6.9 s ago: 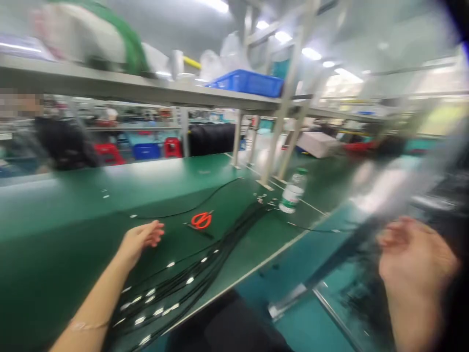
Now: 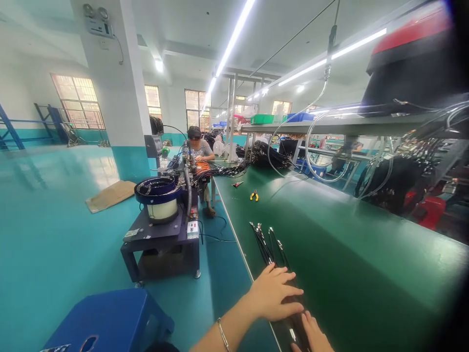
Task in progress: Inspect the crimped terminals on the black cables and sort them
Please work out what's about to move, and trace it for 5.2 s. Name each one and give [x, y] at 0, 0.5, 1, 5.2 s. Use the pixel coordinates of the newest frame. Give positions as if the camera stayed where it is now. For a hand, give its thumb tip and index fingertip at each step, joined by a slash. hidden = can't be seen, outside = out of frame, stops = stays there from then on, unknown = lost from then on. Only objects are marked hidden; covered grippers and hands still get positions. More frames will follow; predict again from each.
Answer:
left hand: [307, 313]/[306, 294] [308, 316]/[305, 296] [305, 311]/[304, 296] [219, 170]/[217, 170]

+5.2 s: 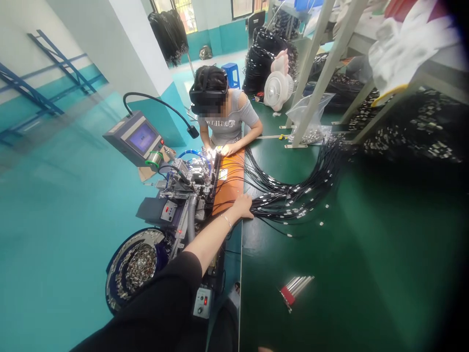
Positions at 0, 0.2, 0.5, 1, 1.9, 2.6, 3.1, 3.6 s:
thick bundle of black cables with white labels: [297, 203] [297, 205] [303, 213] [298, 221] [299, 223] [306, 218] [351, 230] [409, 300]
left hand: [254, 210]/[252, 202] [257, 215]/[255, 208] [271, 223]/[266, 217] [279, 215]/[269, 212] [267, 228]/[264, 222] [292, 203]/[289, 185] [294, 199]/[290, 183] unknown

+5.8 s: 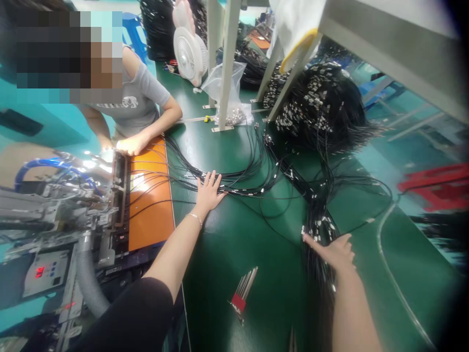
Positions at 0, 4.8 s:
thick bundle of black cables with white labels: [321, 235] outside

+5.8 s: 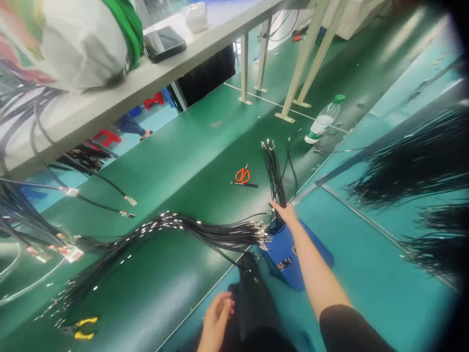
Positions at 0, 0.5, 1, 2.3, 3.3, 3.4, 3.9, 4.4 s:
small bundle of black cables: [279, 203] [295, 217] [315, 313] hidden [211, 295] [214, 270] [215, 216] [215, 173]
thick bundle of black cables with white labels: [169, 221] [169, 221] [169, 221] [169, 221] [174, 221] [173, 223] [167, 195] [206, 171]
left hand: [230, 300]/[233, 297] [204, 274]/[210, 276] [299, 310]/[307, 284] outside [206, 233]/[208, 222] [205, 231]/[207, 222] [188, 182]/[185, 180] [248, 177]/[249, 171]
right hand: [275, 202]/[277, 201] [293, 207]/[291, 214] [288, 271]/[284, 276] unknown

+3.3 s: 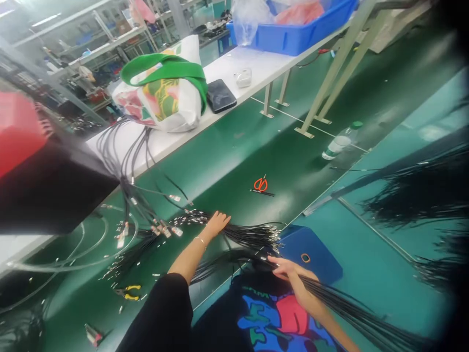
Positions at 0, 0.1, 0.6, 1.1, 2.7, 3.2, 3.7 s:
small bundle of black cables: [260, 262] [259, 255] [254, 235] [259, 214] [248, 213] [245, 220] [275, 223]
thick bundle of black cables with white labels: [199, 218] [198, 219] [195, 195] [228, 177] stops
left hand: [229, 231]/[231, 222] [228, 229]/[229, 222] [216, 188]/[213, 185] [269, 188]/[269, 182] [227, 239]/[213, 236] [227, 242]/[220, 239] [243, 240]/[240, 238]
right hand: [287, 263]/[275, 275] [286, 257]/[274, 269] [277, 241]/[268, 252] [276, 212]/[270, 223] [283, 197]/[279, 188] unknown

